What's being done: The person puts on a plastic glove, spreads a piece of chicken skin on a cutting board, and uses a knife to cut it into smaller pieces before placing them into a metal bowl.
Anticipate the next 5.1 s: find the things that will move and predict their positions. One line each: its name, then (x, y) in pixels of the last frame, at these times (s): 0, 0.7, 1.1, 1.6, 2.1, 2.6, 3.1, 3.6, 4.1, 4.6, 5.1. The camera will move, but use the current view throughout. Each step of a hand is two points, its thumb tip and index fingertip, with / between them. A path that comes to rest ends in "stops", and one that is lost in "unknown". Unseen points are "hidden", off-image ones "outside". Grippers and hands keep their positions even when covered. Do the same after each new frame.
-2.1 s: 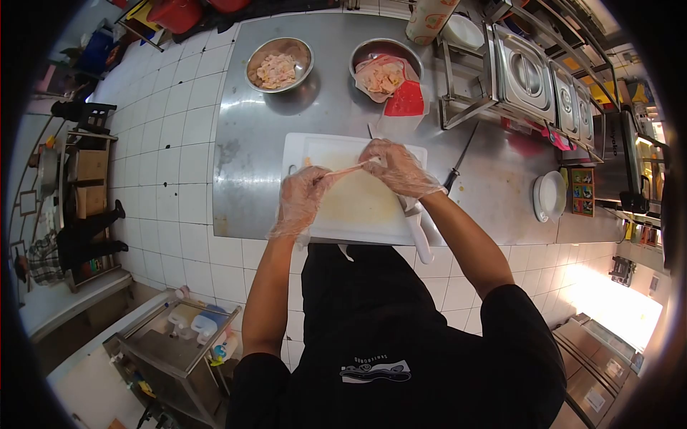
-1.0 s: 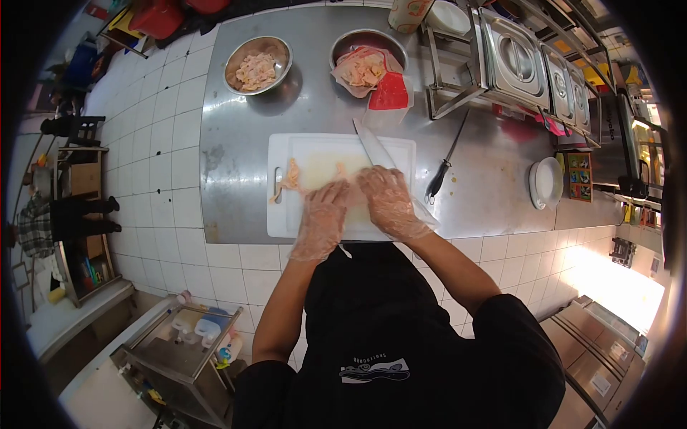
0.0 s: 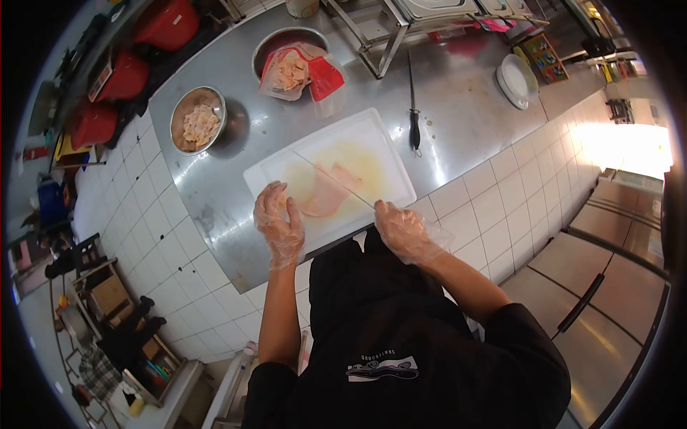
white-handled chef's knife: (352, 193) (332, 186) (332, 185) (340, 190) (338, 190) (325, 181) (318, 175) (312, 173) (318, 181) (376, 213) (387, 224)
pink chicken skin piece: (328, 192) (328, 192) (328, 192) (328, 192) (328, 192) (328, 192) (315, 187) (317, 184) (319, 190) (319, 188) (312, 196)
left hand: (291, 199)/(283, 185) (318, 136)/(296, 106) (321, 139)/(300, 109) (325, 141)/(306, 113) (322, 140)/(304, 112) (307, 131)/(287, 106) (316, 206)/(303, 185) (313, 196)/(303, 185) (313, 203)/(305, 193) (315, 204)/(306, 195) (318, 170)/(316, 163)
right hand: (383, 221)/(385, 215) (360, 209)/(357, 193) (361, 216)/(357, 195) (369, 214)/(368, 202) (361, 212)/(358, 196) (346, 198)/(344, 187) (342, 196)/(340, 187) (337, 191)/(333, 176) (341, 196)/(339, 183) (405, 239)/(409, 228) (416, 250)/(423, 243)

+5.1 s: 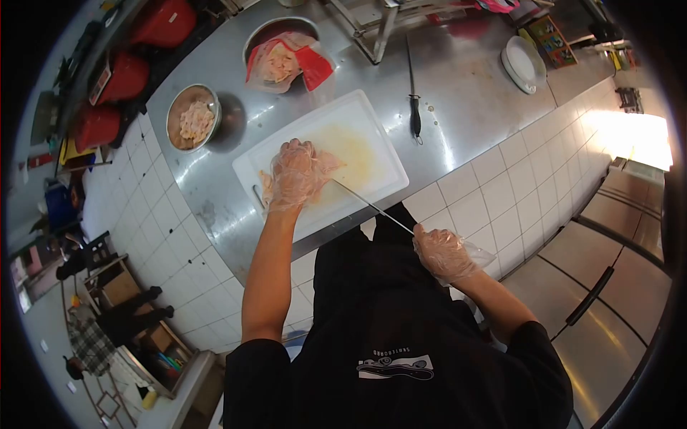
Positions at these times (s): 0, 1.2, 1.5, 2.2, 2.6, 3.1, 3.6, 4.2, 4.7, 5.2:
white-handled chef's knife: (386, 216) (376, 224) (372, 227) (373, 232) (376, 226) (357, 161) (355, 142) (348, 148) stops
small cut chicken skin piece: (325, 162) (217, 129) (184, 128) (211, 126) hidden hidden hidden hidden hidden hidden
left hand: (314, 162)/(311, 155) (197, 130)/(200, 121) (180, 135)/(176, 126) (203, 127)/(201, 120) (191, 144)/(190, 134) (297, 202)/(290, 194) (303, 196)/(296, 193) (302, 204)/(295, 196) (302, 198)/(299, 192) (299, 197)/(298, 196)
right hand: (417, 243)/(424, 235) (391, 243)/(402, 251) (388, 250)/(395, 257) (384, 255)/(396, 261) (393, 251)/(399, 255) (374, 186)/(384, 182) (370, 163)/(384, 146) (310, 188)/(304, 180) (318, 191)/(309, 185) (314, 190)/(310, 184)

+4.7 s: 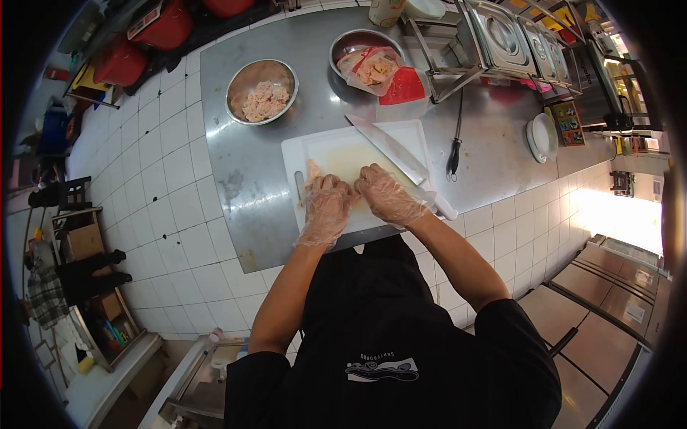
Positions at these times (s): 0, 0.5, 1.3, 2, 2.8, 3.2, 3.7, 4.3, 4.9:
pink chicken skin piece: (354, 195) (352, 195) (359, 194) (347, 197) (347, 199) (351, 195) (364, 212) (365, 203) (378, 192)
left hand: (349, 197)/(347, 191) (346, 195)/(344, 194) (356, 203)/(351, 193) (341, 202)/(343, 196) (343, 204)/(342, 200) (352, 194)/(352, 190) (354, 206)/(349, 212) (350, 197)/(349, 194) (384, 226)/(381, 195)
right hand: (367, 194)/(359, 187) (361, 194)/(359, 186) (367, 190)/(364, 190) (353, 200)/(352, 194) (352, 198)/(354, 198) (367, 196)/(367, 197) (377, 210)/(376, 211) (389, 193)/(389, 188) (394, 182)/(391, 171)

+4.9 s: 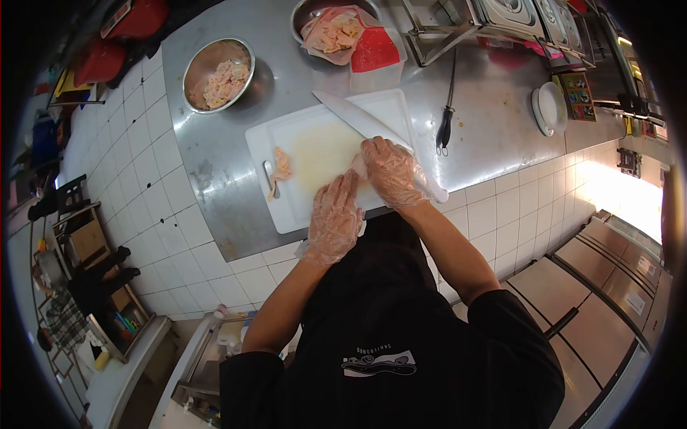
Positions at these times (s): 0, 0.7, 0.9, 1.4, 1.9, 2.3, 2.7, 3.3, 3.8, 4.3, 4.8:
white-handled chef's knife: (383, 135) (395, 141) (381, 168) (347, 181) (343, 173) (347, 182) (345, 181) (336, 161) (374, 179) (419, 180) (430, 175)
pink chicken skin piece: (357, 171) (339, 181) (339, 181) (339, 181) (339, 181) (339, 181) (339, 181) (333, 181) (314, 171) (335, 155) (337, 165)
small square chicken skin piece: hidden hidden hidden hidden hidden hidden (352, 174) (352, 174) (352, 174) (368, 164) (379, 161)
left hand: (361, 211)/(356, 177) (336, 164)/(332, 139) (320, 140)/(317, 113) (363, 120)/(348, 83) (362, 116)/(347, 73) (366, 120)/(349, 79) (363, 121)/(345, 82) (335, 187)/(330, 172) (323, 175)/(323, 172) (355, 170)/(352, 153) (354, 170)/(356, 164)
right hand: (371, 160)/(367, 148) (414, 176)/(419, 163) (399, 198)/(405, 193) (360, 209)/(364, 202) (355, 200)/(357, 191) (358, 207)/(361, 192) (358, 205)/(359, 196) (348, 192)/(354, 186) (374, 200)/(382, 197) (418, 210)/(424, 203) (433, 200)/(437, 196)

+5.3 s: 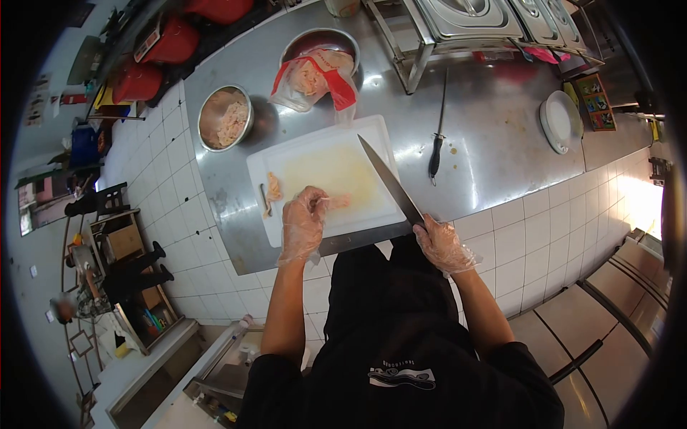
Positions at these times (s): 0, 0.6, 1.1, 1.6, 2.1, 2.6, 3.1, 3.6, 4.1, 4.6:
white-handled chef's knife: (405, 203) (370, 211) (350, 182) (288, 181) stops
pink chicken skin piece: (321, 203) (232, 130) hidden hidden hidden hidden hidden hidden hidden hidden
small square chicken skin piece: (339, 202) (216, 131) hidden hidden hidden hidden hidden hidden hidden hidden
yellowish chicken skin piece: (273, 189) (273, 189) (273, 188) (284, 206) (291, 213) (291, 209) (296, 188) (290, 202) (305, 210) (311, 214)
left hand: (324, 200)/(325, 198) (224, 144)/(224, 136) (277, 195)/(269, 185) (287, 215)/(286, 207) (282, 217)/(285, 213) (270, 195)/(286, 206) (264, 195)/(278, 199) (273, 193)/(275, 187) (253, 187)/(261, 187) (255, 189)/(251, 179)
right hand: (417, 228)/(423, 225) (391, 233)/(400, 230) (381, 211)/(385, 196) (309, 212)/(311, 190) (302, 215)/(303, 210) (299, 199)/(303, 199) (309, 187)/(315, 186) (298, 199)/(306, 200) (310, 205)/(316, 204) (317, 212)/(316, 212)

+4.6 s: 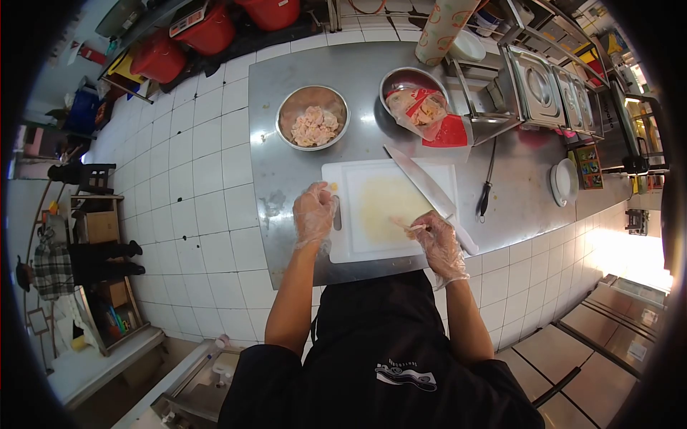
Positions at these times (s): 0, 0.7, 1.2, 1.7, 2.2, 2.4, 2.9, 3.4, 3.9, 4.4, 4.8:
yellowish chicken skin piece: (411, 230) (390, 234) (375, 249) (390, 244) (408, 226) (436, 227) (432, 237) (406, 219) (385, 223) (379, 221) (387, 221)
left hand: (330, 198)/(325, 188) (376, 221)/(372, 220) (360, 233)/(354, 215) (389, 222)/(388, 227) (365, 206)/(369, 221) (365, 212)/(364, 218) (410, 237)/(407, 235) (369, 198)/(379, 195) (359, 209)/(359, 209) (358, 215)/(352, 203) (388, 236)/(385, 226)
right hand: (417, 229)/(415, 228) (396, 222)/(400, 230) (383, 234)/(395, 243) (405, 211)/(399, 208) (439, 187)/(421, 198) (438, 196)/(422, 209) (450, 205)/(437, 215) (438, 210)/(432, 208) (424, 218)/(422, 215) (399, 239)/(397, 231) (402, 228)/(401, 225)

